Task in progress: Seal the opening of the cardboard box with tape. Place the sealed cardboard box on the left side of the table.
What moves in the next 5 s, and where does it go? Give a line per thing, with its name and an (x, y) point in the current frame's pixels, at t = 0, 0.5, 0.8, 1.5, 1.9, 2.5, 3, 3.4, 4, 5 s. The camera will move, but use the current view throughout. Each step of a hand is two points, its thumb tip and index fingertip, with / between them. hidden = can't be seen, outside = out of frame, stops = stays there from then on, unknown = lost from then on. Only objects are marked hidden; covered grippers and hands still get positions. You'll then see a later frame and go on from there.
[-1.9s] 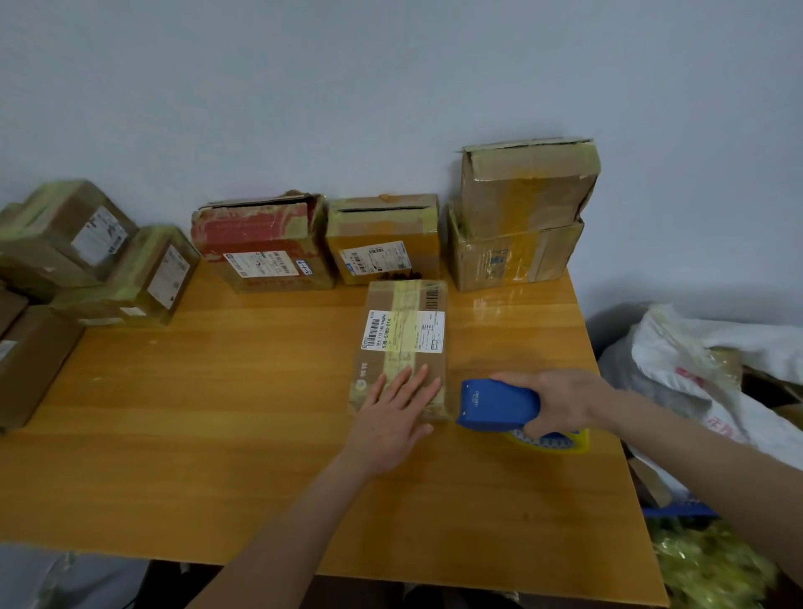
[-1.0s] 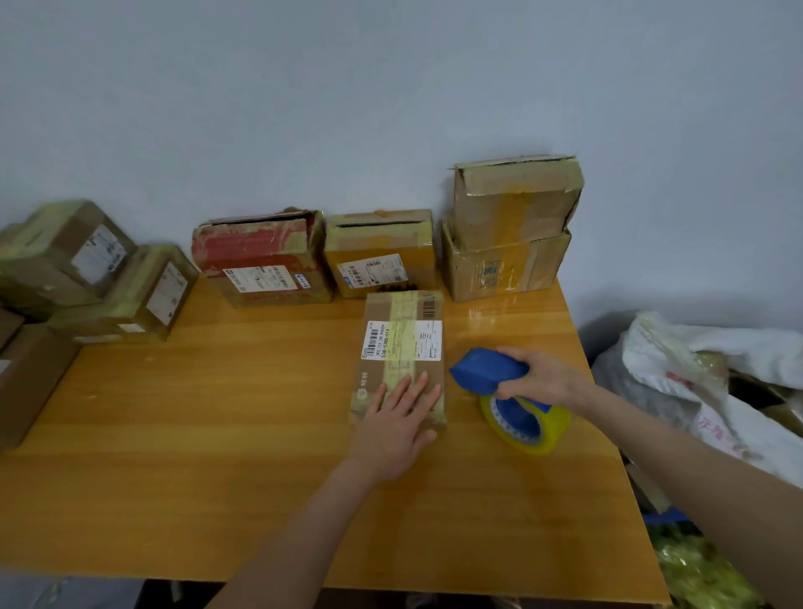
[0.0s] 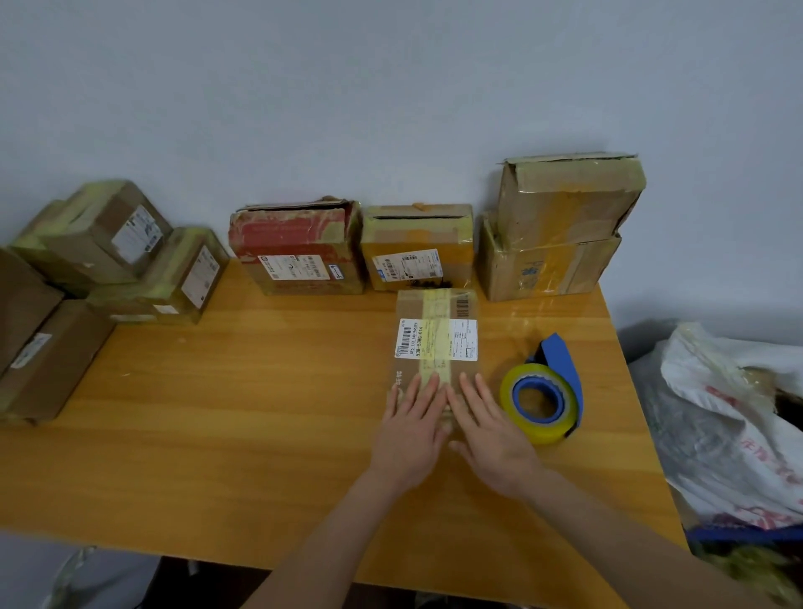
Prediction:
flat brown box with yellow tape and white label: (435, 354) (435, 354) (435, 354) (435, 354) (435, 354) (435, 354) (435, 354) (436, 353) (311, 322) (79, 368)
left hand: (452, 424)/(446, 381) (405, 400)/(388, 378) (389, 405)/(381, 396) (418, 415)/(389, 357) (385, 424)/(383, 365) (403, 414)/(390, 368) (421, 390)/(397, 374) (401, 363)/(376, 355) (282, 353)/(262, 346) (19, 369)/(20, 353)
right hand: (446, 435)/(452, 381) (453, 417)/(472, 369) (472, 411)/(481, 378) (445, 408)/(455, 365) (482, 426)/(464, 375) (458, 410)/(468, 378) (452, 385)/(485, 357) (447, 376)/(490, 366) (332, 374)/(358, 346) (58, 390)/(94, 369)

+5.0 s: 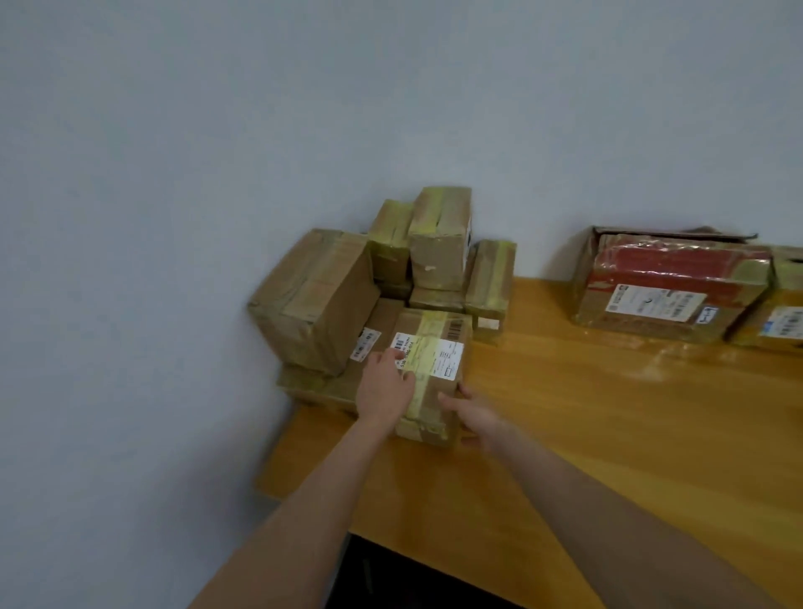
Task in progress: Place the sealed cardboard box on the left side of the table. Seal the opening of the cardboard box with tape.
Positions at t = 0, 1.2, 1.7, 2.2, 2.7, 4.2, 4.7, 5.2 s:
flat brown box with yellow tape and white label: (424, 373) (406, 369) stops
red and brown cardboard box: (669, 286) (673, 274) (685, 354) outside outside outside stops
left hand: (407, 369)/(401, 351) (655, 259)/(604, 251) (635, 304)/(594, 322) outside outside outside outside (789, 402)/outside
right hand: (437, 398)/(447, 379) (743, 292)/(762, 276) (779, 337)/(792, 346) outside outside outside outside outside

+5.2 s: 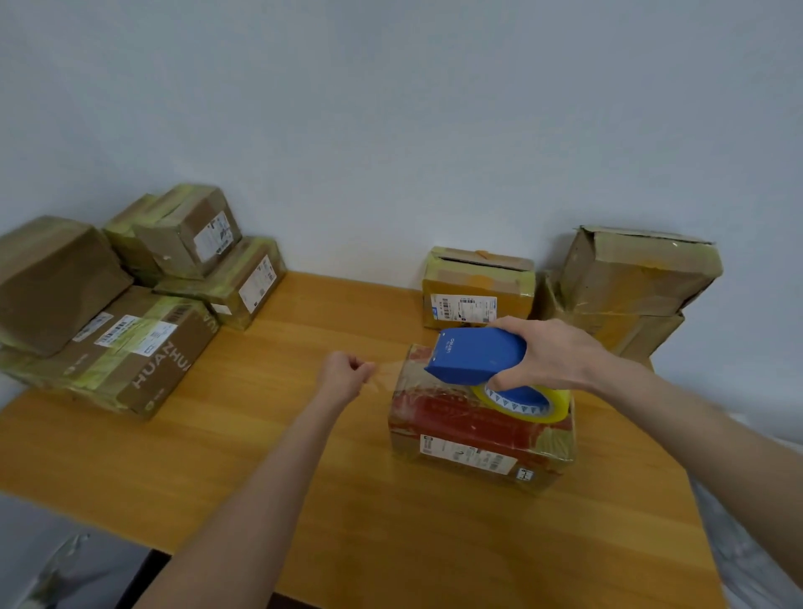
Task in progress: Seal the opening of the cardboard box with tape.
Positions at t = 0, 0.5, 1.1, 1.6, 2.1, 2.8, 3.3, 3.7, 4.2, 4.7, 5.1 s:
blue tape dispenser with yellow roll: (498, 373) (494, 372) (497, 373) (549, 385) (541, 383) (595, 417) (574, 412) (623, 441) (608, 445) (665, 467) (637, 470)
red and brown cardboard box: (482, 421) (482, 421) (482, 421) (487, 421) (468, 417) (472, 414) (454, 409) (453, 406) (456, 406) (460, 405) (464, 406)
left hand: (371, 363)/(363, 382) (380, 371)/(379, 359) (457, 412)/(439, 363) (464, 410)/(453, 361) (468, 407)/(462, 365) (496, 421)/(473, 364) (491, 414)/(489, 370) (492, 416)/(485, 370) (525, 422)/(526, 380) (527, 421)/(525, 379) (547, 421)/(553, 383)
right hand: (482, 380)/(483, 322) (474, 376)/(480, 325) (481, 381)/(485, 326) (529, 389)/(533, 341) (531, 388)/(525, 335) (578, 421)/(574, 371) (561, 416)/(555, 367) (619, 453)/(597, 396) (609, 461)/(598, 402) (680, 489)/(654, 437) (645, 492)/(626, 436)

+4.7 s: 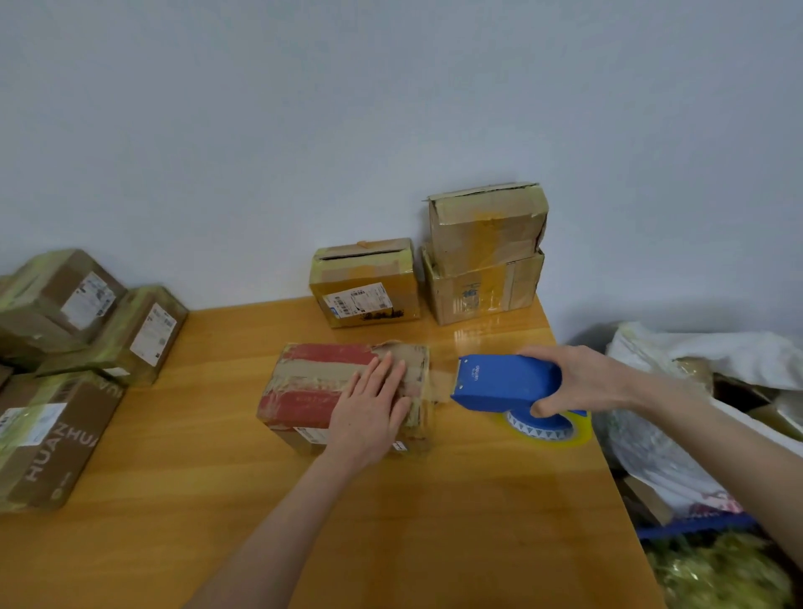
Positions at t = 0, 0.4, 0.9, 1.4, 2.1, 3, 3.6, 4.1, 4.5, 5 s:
blue tape dispenser with yellow roll: (523, 396) (510, 405) (495, 407) (507, 412) (498, 343) (478, 331) (440, 370) (430, 395) (515, 422) (495, 414)
red and brown cardboard box: (348, 397) (347, 397) (347, 394) (348, 395) (391, 376) stops
left hand: (407, 392)/(401, 353) (421, 387)/(422, 350) (418, 387)/(421, 351) (421, 391)/(421, 353) (424, 421)/(411, 358) (415, 399)/(395, 336) (380, 351)/(382, 361) (368, 369)/(370, 380) (295, 402)/(297, 419) (315, 410)/(314, 423)
right hand: (532, 412)/(510, 372) (516, 423)/(496, 378) (505, 428)/(479, 379) (493, 417)/(483, 399) (491, 346)/(497, 318) (493, 337)/(479, 294) (462, 381)/(434, 320) (439, 412)/(421, 343) (524, 437)/(499, 383) (503, 433)/(486, 383)

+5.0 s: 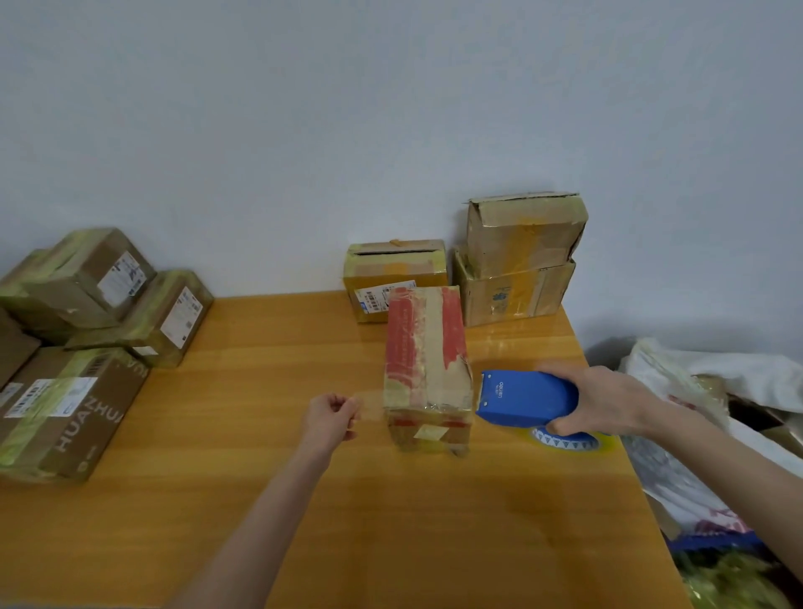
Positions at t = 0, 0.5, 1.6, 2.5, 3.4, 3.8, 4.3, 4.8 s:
blue tape dispenser with yellow roll: (542, 408) (537, 406) (559, 412) (537, 416) (515, 420) (531, 414) stops
left hand: (354, 397)/(354, 409) (376, 399)/(371, 374) (460, 399)/(458, 361) (460, 395)/(455, 359) (438, 382)/(436, 358) (430, 379)/(383, 352) (383, 393)/(380, 382) (394, 404)/(384, 398)
right hand: (545, 428)/(528, 379) (538, 423)/(520, 376) (561, 433)/(541, 390) (528, 431)/(505, 388) (520, 394)/(523, 423) (437, 380)/(467, 354) (464, 386)/(479, 372) (458, 412)/(468, 375)

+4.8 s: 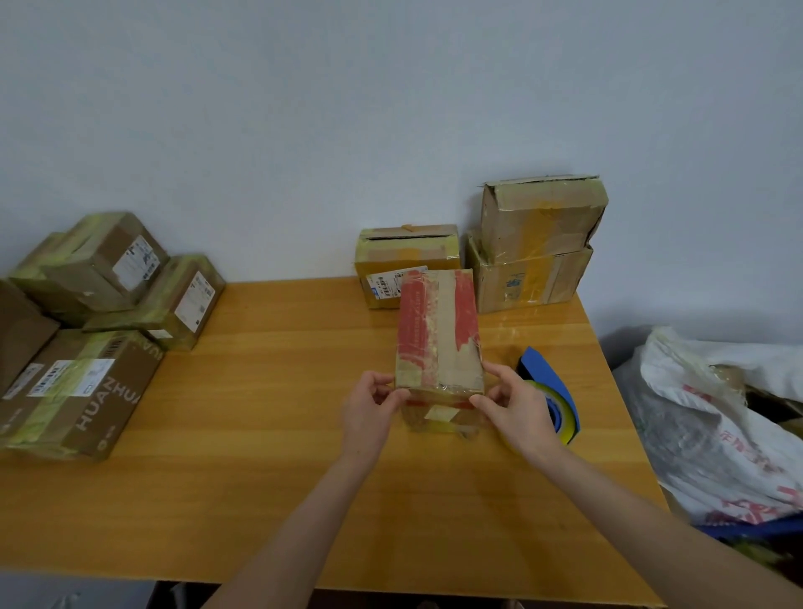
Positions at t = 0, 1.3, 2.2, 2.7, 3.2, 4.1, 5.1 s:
blue tape dispenser with yellow roll: (548, 401) (548, 401) (548, 401) (536, 409) (537, 405) (491, 359) (552, 382)
red and brown cardboard box: (439, 348) (438, 341) (416, 358) (436, 347) (434, 342) (432, 350) (432, 350)
left hand: (406, 389)/(396, 383) (412, 357)/(394, 335) (418, 376)/(374, 335) (463, 398)/(466, 352) (447, 394)/(461, 352) (416, 348)/(422, 360) (374, 372)/(373, 388)
right hand: (471, 398)/(481, 361) (455, 357)/(478, 323) (437, 366)/(463, 325) (537, 419)/(558, 424) (540, 413)/(543, 411) (494, 392)/(479, 329) (556, 406)/(537, 351)

